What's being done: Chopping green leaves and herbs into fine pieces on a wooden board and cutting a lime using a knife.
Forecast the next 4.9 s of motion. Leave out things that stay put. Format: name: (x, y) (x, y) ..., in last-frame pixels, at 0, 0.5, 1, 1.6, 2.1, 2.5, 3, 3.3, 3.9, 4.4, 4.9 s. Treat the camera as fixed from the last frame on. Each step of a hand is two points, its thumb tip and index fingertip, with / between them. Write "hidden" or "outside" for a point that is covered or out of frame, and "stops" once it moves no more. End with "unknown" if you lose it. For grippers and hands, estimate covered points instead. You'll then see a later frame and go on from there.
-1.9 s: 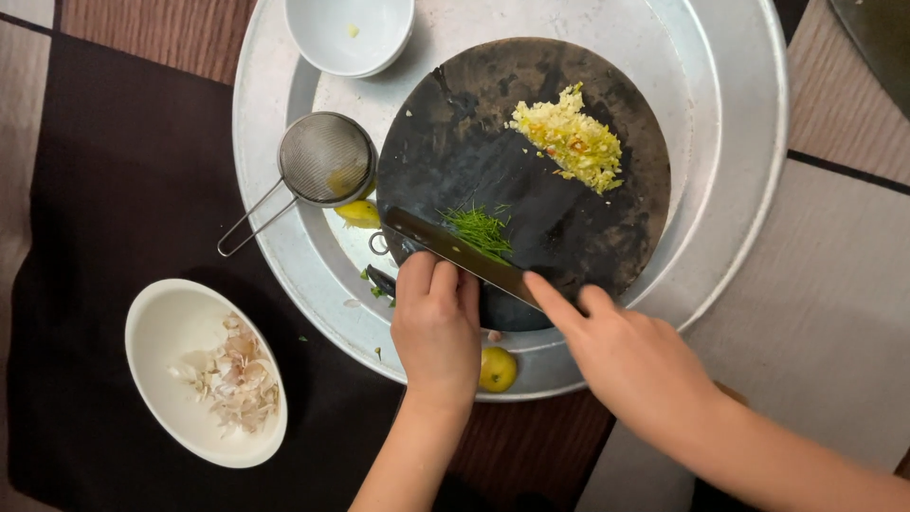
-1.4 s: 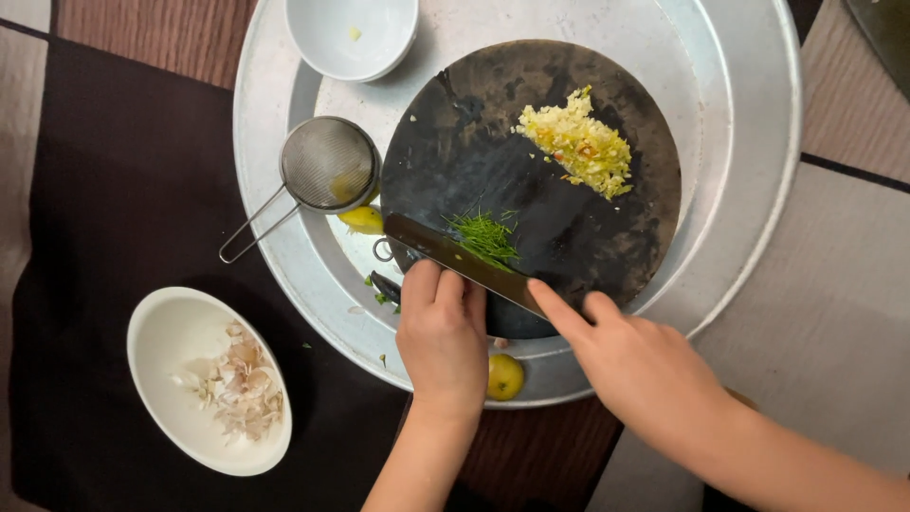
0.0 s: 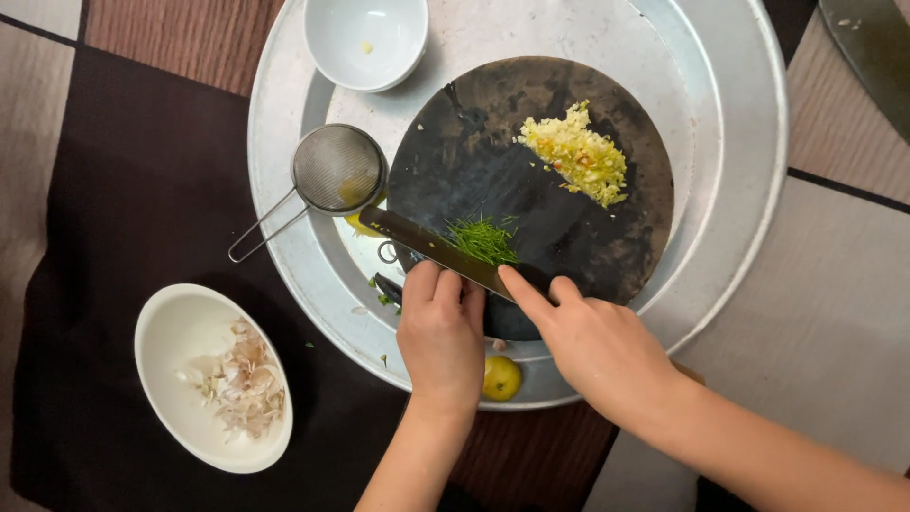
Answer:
kitchen knife with wooden handle: (458, 262) (468, 266) (488, 279) (492, 281) (499, 287) (453, 261) (464, 266) (484, 275) (503, 285) (466, 269) (467, 268)
right hand: (580, 331)/(508, 269) (589, 340)/(519, 275) (619, 358)/(542, 289) (615, 361)/(547, 292) (608, 364)/(554, 297) (576, 330)/(505, 268) (580, 336)/(512, 272) (600, 351)/(538, 284) (603, 364)/(558, 297) (576, 341)/(519, 280) (569, 336)/(518, 276)

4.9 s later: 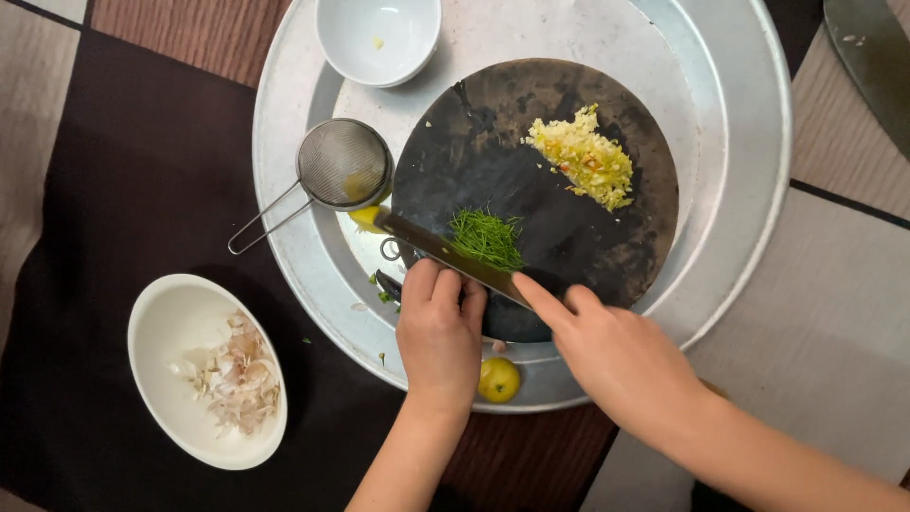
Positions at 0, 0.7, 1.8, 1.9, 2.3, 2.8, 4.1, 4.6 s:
kitchen knife with wooden handle: (471, 267) (469, 272) (465, 270) (489, 285) (446, 258) (450, 260) (462, 271) (448, 261)
left hand: (464, 278)/(458, 302) (471, 283)/(466, 278) (466, 281)/(463, 291) (469, 286)/(459, 292) stops
right hand: (570, 339)/(521, 277) (594, 353)/(524, 282) (589, 346)/(518, 279) (620, 366)/(544, 296) (565, 328)/(498, 266) (569, 332)/(503, 269) (588, 345)/(515, 279) (573, 331)/(502, 270)

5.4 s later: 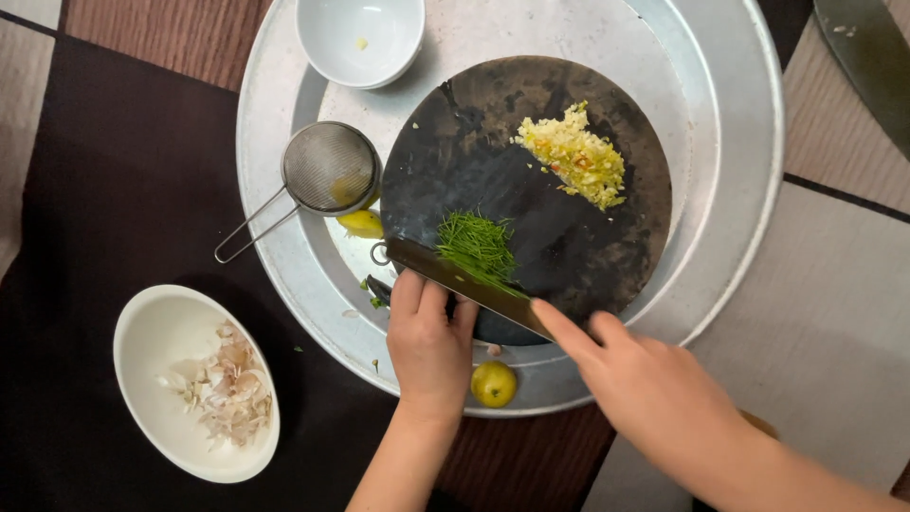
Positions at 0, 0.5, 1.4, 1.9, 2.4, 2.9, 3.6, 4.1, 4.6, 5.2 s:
kitchen knife with wooden handle: (486, 293) (468, 284) (476, 284) (489, 293) (494, 296) (463, 282) (483, 294) (466, 287) (445, 274) (461, 285)
left hand: (458, 289)/(452, 290) (460, 284)/(454, 295) (456, 283)/(450, 302) (458, 284)/(451, 299) (457, 283)/(451, 296) (455, 286)/(450, 299) (460, 286)/(452, 285) (460, 286)/(451, 292) (452, 285)/(446, 308) (452, 290)/(444, 310)
right hand: (624, 372)/(542, 302) (603, 357)/(521, 291) (593, 354)/(527, 292) (620, 370)/(547, 303) (619, 376)/(550, 308) (594, 354)/(517, 290) (620, 369)/(540, 303) (594, 362)/(520, 295) (581, 346)/(497, 279) (579, 357)/(515, 292)

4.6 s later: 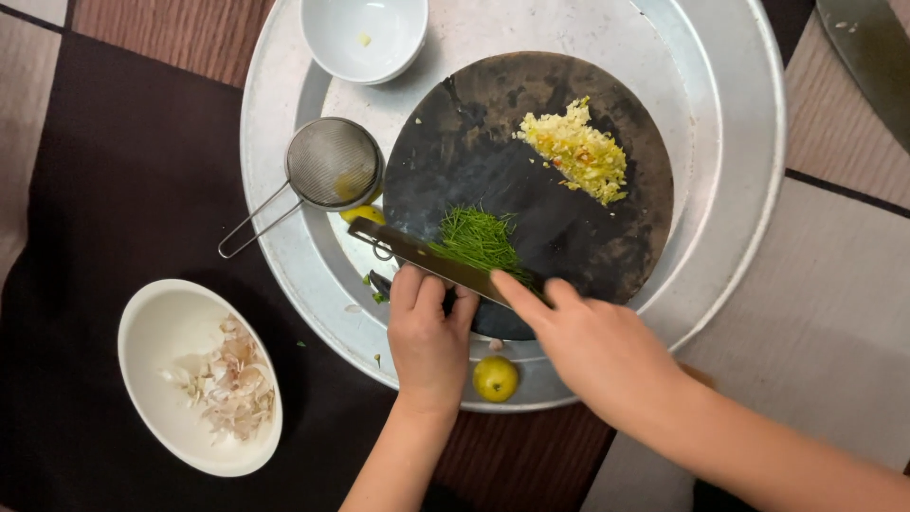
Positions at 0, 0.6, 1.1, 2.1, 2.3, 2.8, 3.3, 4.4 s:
kitchen knife with wooden handle: (448, 267) (464, 279) (443, 267) (480, 288) (491, 290) (478, 291) (432, 263) (491, 290)
left hand: (455, 278)/(449, 301) (454, 283)/(447, 303) (456, 279)/(448, 302) (453, 282)/(446, 305) (458, 278)/(445, 304) (462, 284)/(448, 280) (453, 280)/(447, 297) (456, 292)/(448, 304)
right hand: (583, 339)/(500, 273) (581, 350)/(517, 286) (571, 335)/(497, 273) (618, 362)/(538, 298) (612, 363)/(547, 298) (618, 364)/(536, 299) (555, 323)/(486, 266) (591, 365)/(545, 303)

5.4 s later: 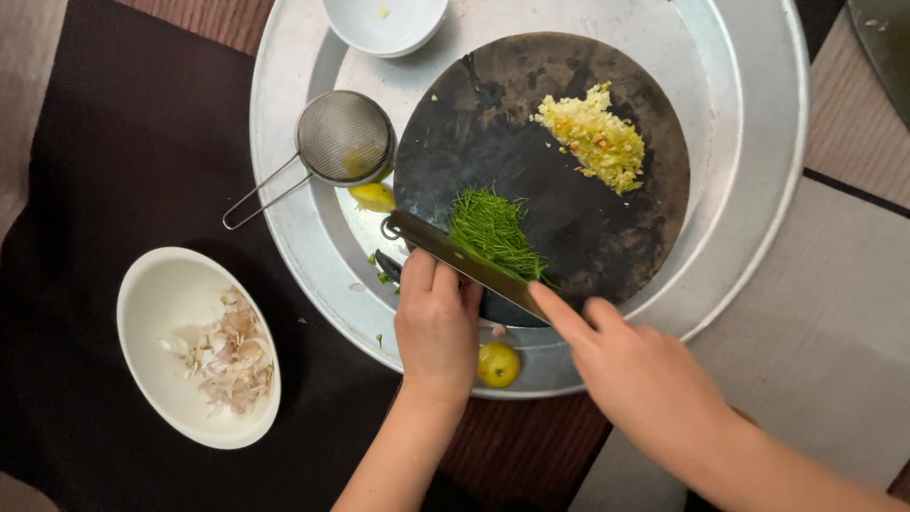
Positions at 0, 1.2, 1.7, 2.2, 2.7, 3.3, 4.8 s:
right hand: (592, 355)/(540, 287) (596, 355)/(541, 286) (598, 355)/(545, 288) (611, 362)/(548, 292) (610, 359)/(542, 289) (615, 359)/(541, 289) (607, 358)/(532, 286)

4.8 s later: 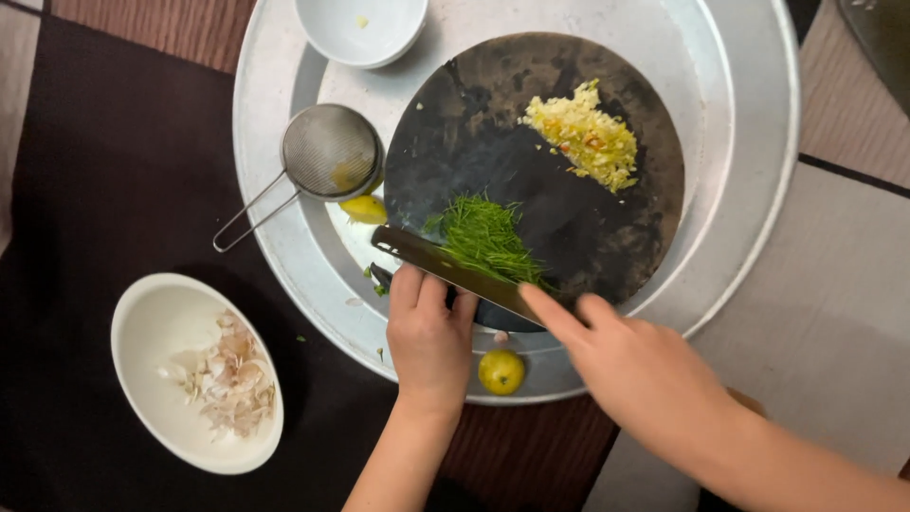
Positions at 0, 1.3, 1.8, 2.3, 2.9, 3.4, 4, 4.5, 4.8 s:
left hand: (454, 281)/(450, 292) (455, 281)/(448, 292) (455, 280)/(450, 290) (460, 277)/(449, 273) (455, 281)/(451, 289) stops
right hand: (610, 357)/(530, 289) (621, 360)/(539, 291) (618, 364)/(542, 297) (626, 368)/(543, 299) (612, 359)/(531, 291) (616, 359)/(536, 292) (591, 343)/(513, 278) (593, 347)/(514, 281) (598, 354)/(517, 285)

